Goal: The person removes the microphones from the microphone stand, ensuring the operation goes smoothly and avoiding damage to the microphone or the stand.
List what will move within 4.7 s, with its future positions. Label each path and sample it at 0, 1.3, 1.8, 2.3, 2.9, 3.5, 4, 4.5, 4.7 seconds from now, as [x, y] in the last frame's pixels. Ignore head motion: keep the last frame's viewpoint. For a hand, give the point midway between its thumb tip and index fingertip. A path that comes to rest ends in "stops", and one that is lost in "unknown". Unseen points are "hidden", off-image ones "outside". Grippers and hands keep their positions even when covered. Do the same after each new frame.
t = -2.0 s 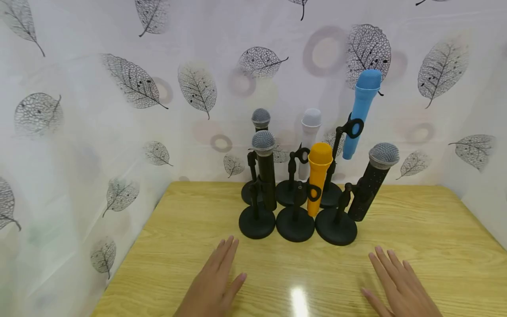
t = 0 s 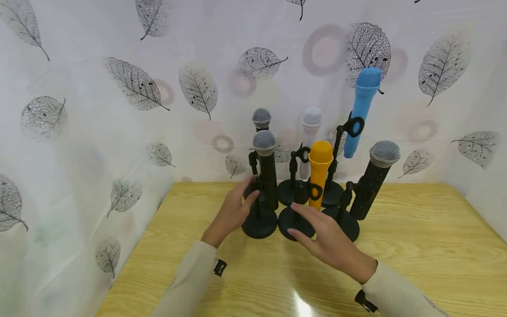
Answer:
black microphone with silver mesh head: [268, 172] [268, 174] [270, 181] [275, 189] [283, 195] [289, 200] [298, 204] [306, 208] [308, 209]
black round-base microphone stand: [258, 211] [258, 217] [259, 223] [262, 233] [267, 239] [271, 244] [278, 248] [284, 252] [286, 253]
left hand: [257, 183] [259, 191] [261, 200] [265, 208] [271, 216] [278, 221] [284, 225] [293, 229] [296, 228]
right hand: [290, 221] [276, 193] [273, 189] [272, 194] [280, 205] [286, 209] [294, 215] [303, 219] [304, 220]

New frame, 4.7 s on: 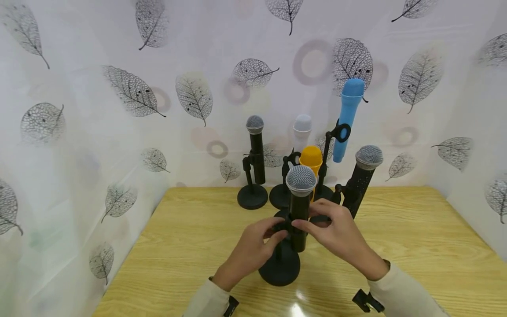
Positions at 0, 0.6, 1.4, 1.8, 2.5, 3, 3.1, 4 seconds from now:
right hand: [295, 219] [294, 217] [295, 214] [296, 214] [295, 212] [296, 213] [296, 212] [294, 208]

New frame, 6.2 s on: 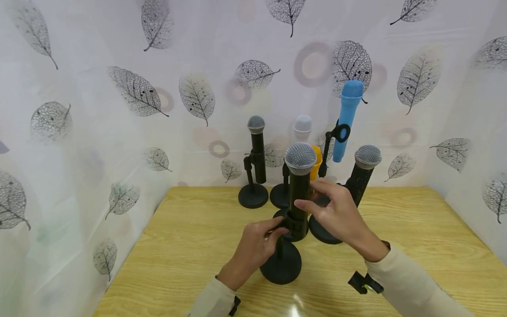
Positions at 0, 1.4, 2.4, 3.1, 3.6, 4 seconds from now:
black microphone with silver mesh head: [299, 192] [298, 189] [299, 184] [301, 176] [303, 174] [304, 172]
right hand: [297, 198] [297, 206] [296, 199] [297, 191] stops

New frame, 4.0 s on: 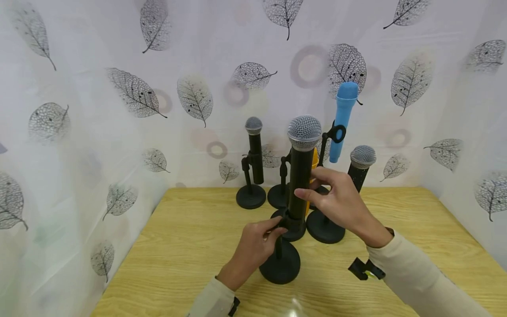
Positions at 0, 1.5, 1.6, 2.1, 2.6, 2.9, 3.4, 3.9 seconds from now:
black microphone with silver mesh head: [301, 172] [304, 169] [304, 169] [306, 167] [331, 155] [336, 171] [338, 196] [346, 221]
black round-base microphone stand: [279, 251] [279, 250] [279, 250] [279, 250] [280, 250] [279, 250] [261, 248] [245, 242]
left hand: [286, 225] [287, 224] [287, 225] [287, 225] [287, 225] [286, 224] [263, 223] [245, 218]
right hand: [296, 187] [300, 187] [300, 187] [303, 179] [323, 172] [334, 191] [336, 210] [346, 229]

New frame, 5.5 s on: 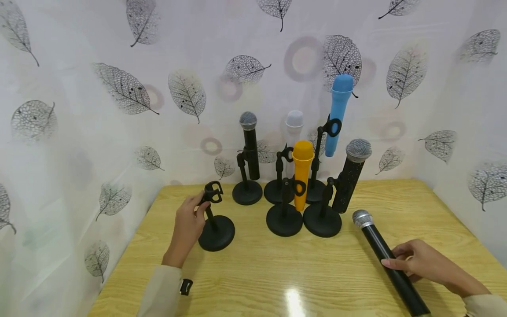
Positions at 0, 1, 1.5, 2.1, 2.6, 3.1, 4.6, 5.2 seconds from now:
black microphone with silver mesh head: [388, 260] [382, 244] [379, 237] [379, 238] [356, 229] stops
black round-base microphone stand: [212, 220] [203, 207] [202, 205] stops
left hand: [206, 198] [195, 183] [193, 180] [191, 184] [207, 197] [235, 190] [241, 158] [242, 162]

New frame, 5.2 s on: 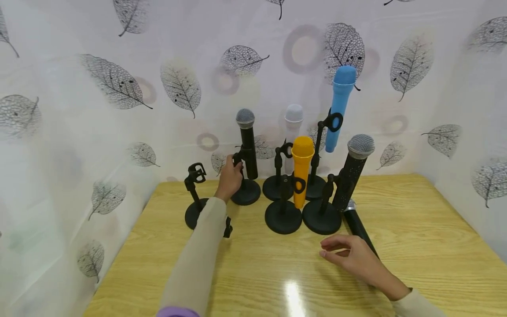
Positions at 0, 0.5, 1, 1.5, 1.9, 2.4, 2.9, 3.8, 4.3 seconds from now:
black microphone with silver mesh head: [249, 144] [247, 151] [249, 160] [250, 170] [253, 179] [259, 191] [268, 200] [288, 207] [297, 209]
black round-base microphone stand: [243, 180] [242, 187] [243, 198] [243, 209] [244, 220] [248, 233] [255, 243] [270, 251] [277, 254]
left hand: [239, 158] [238, 165] [238, 174] [240, 187] [243, 196] [249, 208] [257, 218] [274, 225] [282, 227]
right hand: [320, 248] [320, 247] [322, 246] [321, 245] [320, 242] [315, 232] [310, 220] [296, 210] [294, 208]

